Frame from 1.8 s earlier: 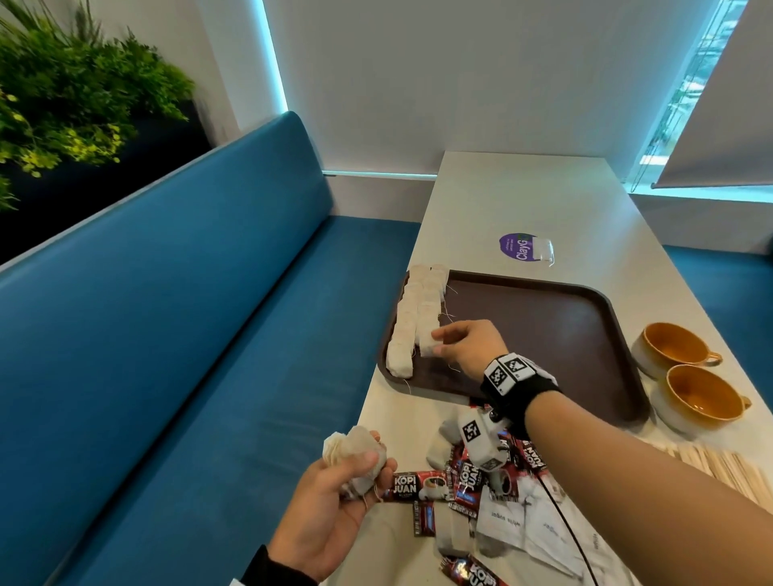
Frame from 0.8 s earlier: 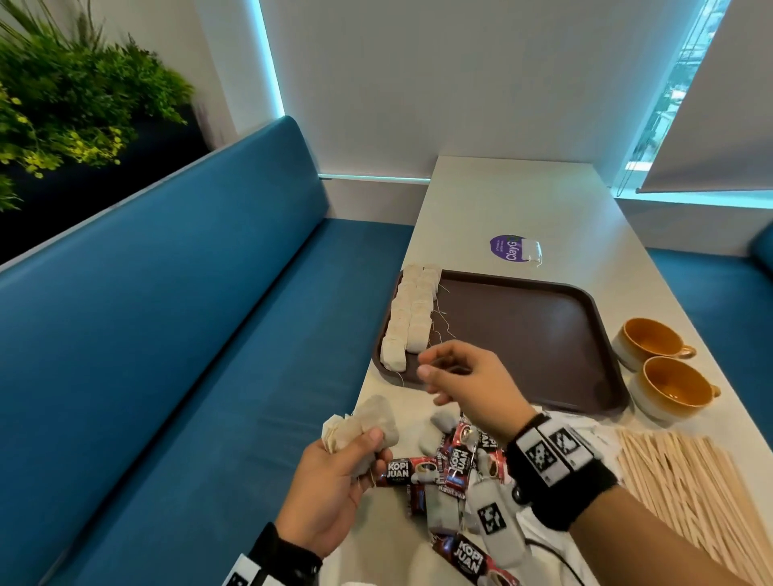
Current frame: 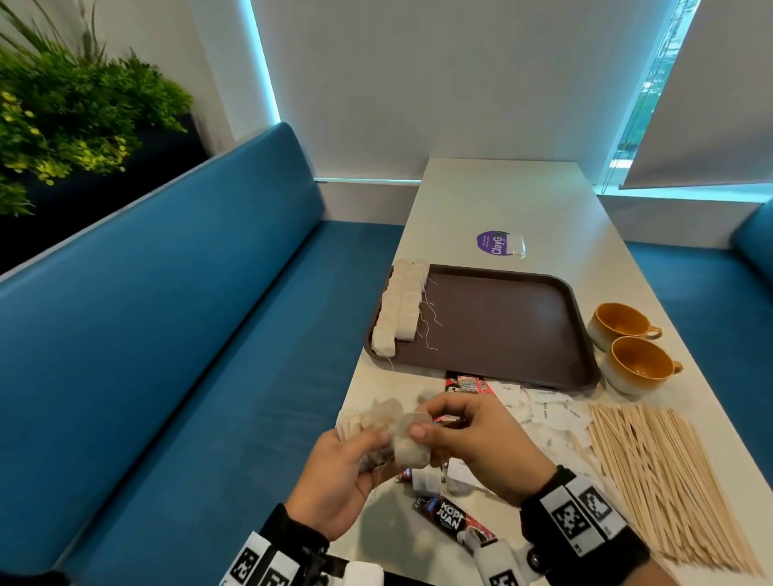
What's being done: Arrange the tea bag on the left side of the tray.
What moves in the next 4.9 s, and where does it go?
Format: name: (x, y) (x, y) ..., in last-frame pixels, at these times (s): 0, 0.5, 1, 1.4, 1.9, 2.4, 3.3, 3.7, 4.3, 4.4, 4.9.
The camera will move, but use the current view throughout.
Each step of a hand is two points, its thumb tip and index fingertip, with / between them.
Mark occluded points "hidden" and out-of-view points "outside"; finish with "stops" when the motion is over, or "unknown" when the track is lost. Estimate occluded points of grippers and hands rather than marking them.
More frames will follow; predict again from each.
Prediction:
bunch of white tea bags: (366, 425) (363, 430) (345, 429) (343, 425) (342, 425) (341, 422) (374, 419) (387, 417) (370, 417) (366, 419) (348, 422)
white tea bag: (411, 441) (416, 420) (421, 315) (404, 334) (399, 330) (403, 343) (403, 343) (403, 343) (403, 343) (403, 343) hidden
white tea bag: hidden hidden hidden hidden hidden hidden (429, 399) (428, 415) (417, 384) (423, 352) (402, 343)
left hand: (390, 437)/(403, 424) (391, 427)/(397, 426) (364, 422)/(372, 426) (364, 423)/(371, 427) (359, 437)/(369, 426) (362, 434)/(367, 426) (394, 429)/(403, 412) (422, 437)/(418, 415) (401, 426)/(402, 415) (385, 432)/(394, 413) (364, 440)/(377, 417)
right hand: (410, 432)/(415, 426) (422, 412)/(421, 403) (425, 313)/(424, 311) (406, 327)/(405, 327) (401, 323)/(403, 322) (406, 333)/(415, 325) (417, 413)/(430, 398) (423, 429)/(427, 414) (424, 373)/(424, 374) (431, 342)/(431, 343) (404, 342)/(402, 336)

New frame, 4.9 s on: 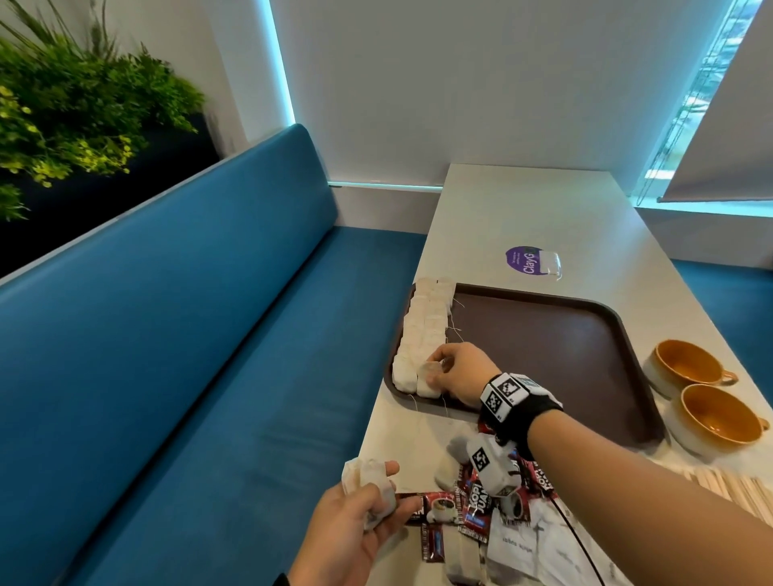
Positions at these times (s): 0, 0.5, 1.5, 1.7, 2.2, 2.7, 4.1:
bunch of white tea bags: (368, 482) (367, 469) (355, 384) (361, 376) (378, 381) (362, 370) (412, 373)
white tea bag: hidden hidden (420, 370) (406, 375) (405, 378) (404, 374) hidden
left hand: (387, 507)/(403, 476) (391, 489)/(399, 480) (378, 385)/(378, 391) (383, 381)/(382, 384) (391, 388)/(400, 385) (372, 407)/(384, 374) (411, 381)/(402, 374)
right hand: (431, 378)/(429, 370) (422, 391)/(426, 389) (421, 366)/(424, 368) (410, 371)/(414, 372) (404, 383)/(410, 381) (412, 368)/(413, 368) (443, 377)/(433, 374)

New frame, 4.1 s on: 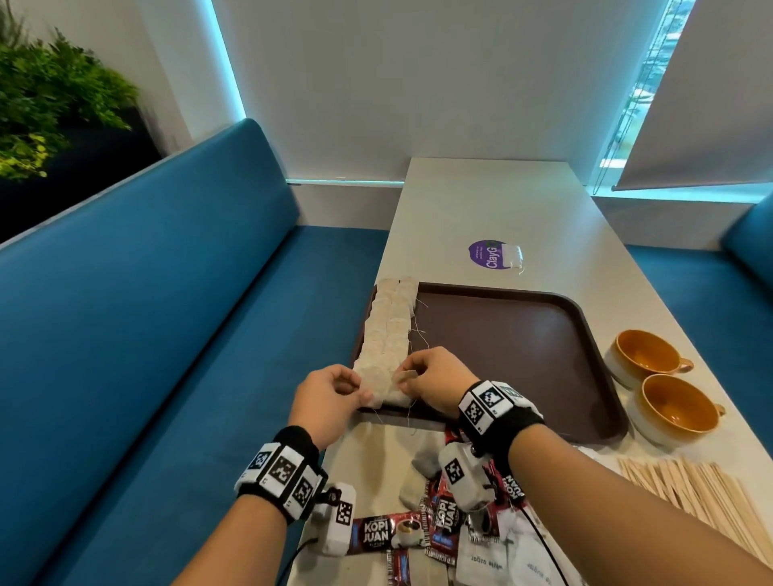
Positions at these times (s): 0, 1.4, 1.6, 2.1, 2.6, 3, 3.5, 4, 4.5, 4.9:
white tea bag: (426, 463) (426, 463) (430, 450) (427, 468) (458, 512) outside outside hidden hidden hidden
white tea bag: (412, 489) (412, 489) (408, 478) (409, 489) (407, 479) (458, 579) outside (367, 524) hidden hidden
white tea bag: hidden (429, 582) (429, 582) (429, 582) (429, 582) (429, 582) (429, 582) (429, 582) (425, 577) (403, 558)
white tea bag: hidden outside outside outside outside outside outside outside (480, 582) (470, 547)
left hand: (371, 393)/(362, 387) (411, 469)/(410, 457) (417, 495)/(413, 459) (388, 483)/(399, 483) (409, 483)/(401, 463) outside/(453, 578) outside (397, 536)/(396, 551) outside/(412, 536) (421, 578)/(399, 583)
right hand: (405, 386)/(395, 383) (431, 438)/(435, 436) (431, 453)/(436, 432) (445, 455)/(440, 454) (466, 530)/(470, 507) outside/(467, 557) outside outside/(483, 559) (496, 561)/(489, 573) (481, 566)/(486, 566)

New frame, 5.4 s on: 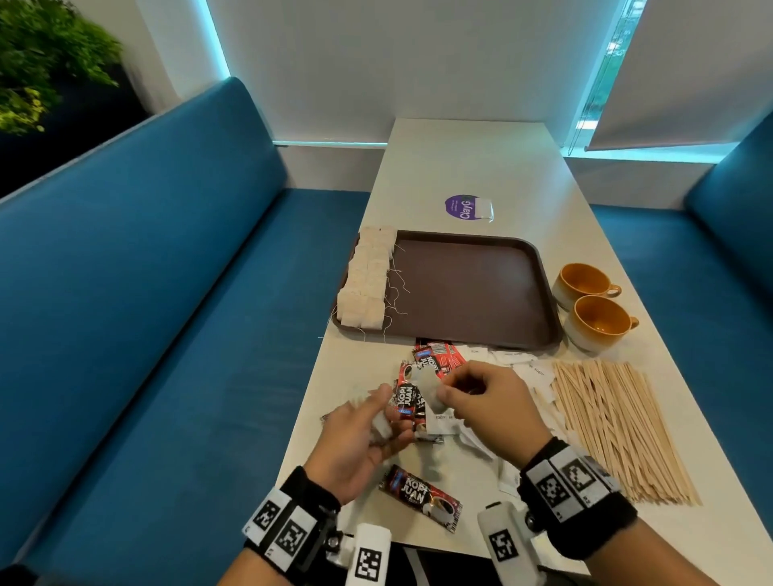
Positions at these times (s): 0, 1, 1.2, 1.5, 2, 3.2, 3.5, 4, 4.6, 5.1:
bunch of white tea bags: (382, 420) (372, 395) (368, 391) (396, 381) (389, 387) (373, 370) (343, 357) (313, 318) (335, 301) (332, 301)
white tea bag: hidden hidden hidden hidden hidden (416, 363) (390, 341) (375, 307) (374, 313) (371, 312)
Kopi Juan coffee sachet: (409, 398) (418, 403) (439, 399) (462, 395) (425, 440) (424, 449) stops
left hand: (389, 387)/(399, 409) (381, 417)/(386, 409) (384, 408)/(386, 400) (412, 398)/(417, 382) (404, 410)/(415, 370) (410, 385)/(417, 373) (381, 359)/(384, 354) (325, 325)/(331, 321) (357, 318)/(348, 310) (352, 318)/(340, 302)
right hand: (440, 392)/(441, 394) (419, 406)/(404, 384) (446, 392)/(432, 379) (479, 385)/(456, 377) (448, 425)/(428, 407) (409, 361)/(413, 360) (385, 357)/(389, 342) (378, 310)/(379, 299) (374, 319)/(381, 313) (366, 322)/(370, 321)

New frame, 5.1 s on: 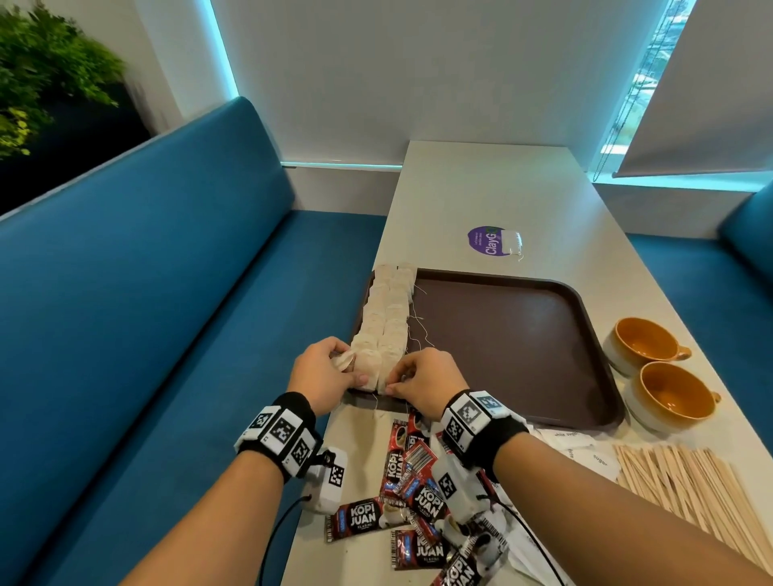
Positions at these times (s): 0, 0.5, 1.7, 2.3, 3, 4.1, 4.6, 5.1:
bunch of white tea bags: (344, 360) (330, 360) (366, 371) (361, 375) (364, 374) hidden hidden hidden
left hand: (368, 381)/(354, 361) (346, 377)/(363, 356) (363, 372)/(358, 369) (358, 370)/(343, 368) (365, 374)/(348, 367) (386, 381)/(349, 323) stops
right hand: (385, 389)/(390, 387) (373, 359)/(379, 353) (394, 383)/(401, 380) (390, 384)/(400, 382) (401, 373)/(415, 369) (397, 371)/(406, 347) (410, 333)/(417, 325) (410, 311)/(419, 304)

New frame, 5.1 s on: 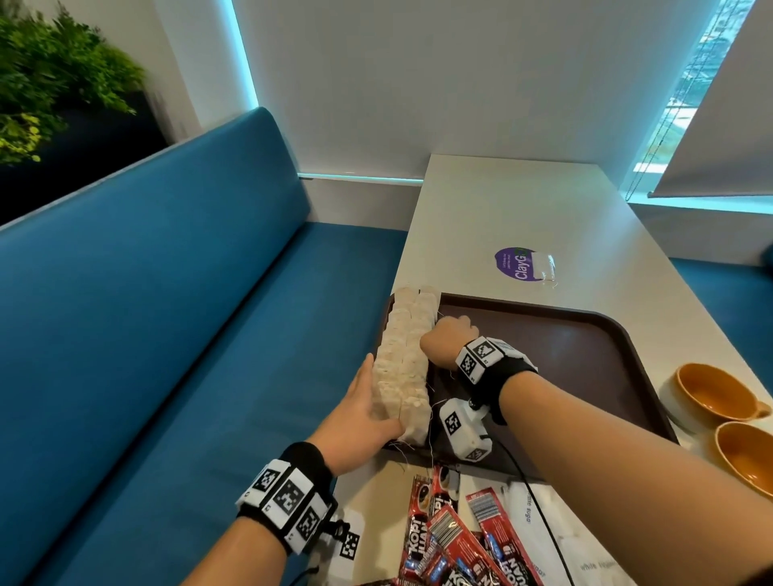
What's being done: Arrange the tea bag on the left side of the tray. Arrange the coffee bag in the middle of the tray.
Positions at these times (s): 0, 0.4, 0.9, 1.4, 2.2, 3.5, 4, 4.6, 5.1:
Kopi Juan coffee sachet: outside outside outside outside outside outside outside outside (402, 495)
Kopi Juan coffee sachet: outside outside outside outside outside (404, 506) hidden hidden hidden
Kopi Juan coffee sachet: (502, 538) (502, 538) (502, 538) (502, 538) (493, 519) (526, 480) (487, 456) (508, 455) (464, 578)
Kopi Juan coffee sachet: (463, 545) (463, 545) (463, 545) (463, 545) (463, 545) (463, 545) (493, 540) (514, 498) outside
left hand: (403, 424)/(369, 351) (399, 423)/(370, 349) (382, 406)/(362, 343) (389, 560)/(389, 535) outside (409, 557)/(408, 525) outside outside (396, 573)/(407, 538)
right hand: (435, 343)/(444, 335) (432, 330)/(442, 324) (450, 330)/(457, 309) (468, 569)/(480, 553) (537, 560)/(543, 567) (545, 504)/(549, 524) (485, 533)/(506, 495) (516, 521)/(517, 514) outside

